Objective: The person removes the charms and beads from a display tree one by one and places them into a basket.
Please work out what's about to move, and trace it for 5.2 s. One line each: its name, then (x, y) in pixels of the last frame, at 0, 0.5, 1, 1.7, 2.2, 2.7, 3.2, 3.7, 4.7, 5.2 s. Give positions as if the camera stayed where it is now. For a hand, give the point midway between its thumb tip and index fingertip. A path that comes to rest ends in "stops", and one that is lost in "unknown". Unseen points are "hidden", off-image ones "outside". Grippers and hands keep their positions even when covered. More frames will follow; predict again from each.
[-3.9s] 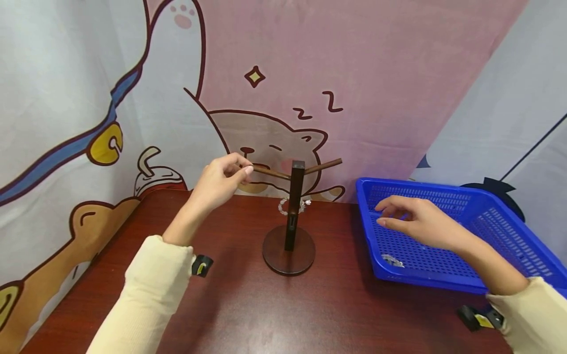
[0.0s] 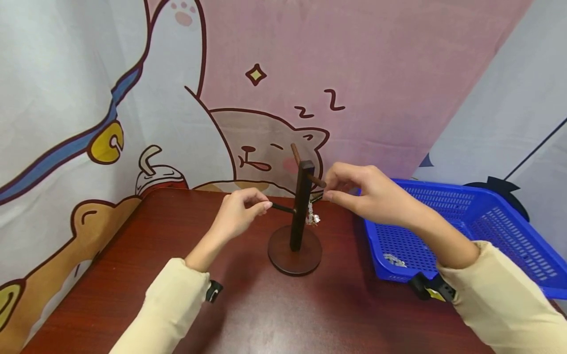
pale bead bracelet with charm: (311, 213) (311, 213) (311, 213) (311, 213) (309, 218) (309, 217) (310, 218) (313, 219) (333, 208) (359, 214)
right hand: (332, 196) (322, 202) (333, 211) (325, 229) (315, 230) (313, 229) (318, 230) (325, 225) (348, 209) (374, 206)

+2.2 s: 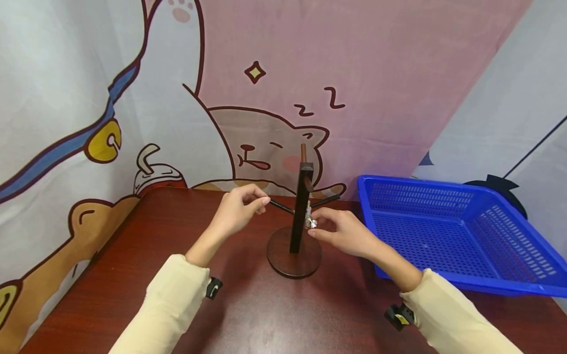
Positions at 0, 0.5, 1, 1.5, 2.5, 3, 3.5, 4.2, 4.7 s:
pale bead bracelet with charm: (309, 217) (309, 216) (310, 217) (313, 218) (333, 207) (360, 213) (389, 220) (415, 245) hidden
right hand: (315, 229) (313, 228) (318, 230) (325, 225) (348, 208) (375, 205) (400, 211) (429, 235) (430, 243)

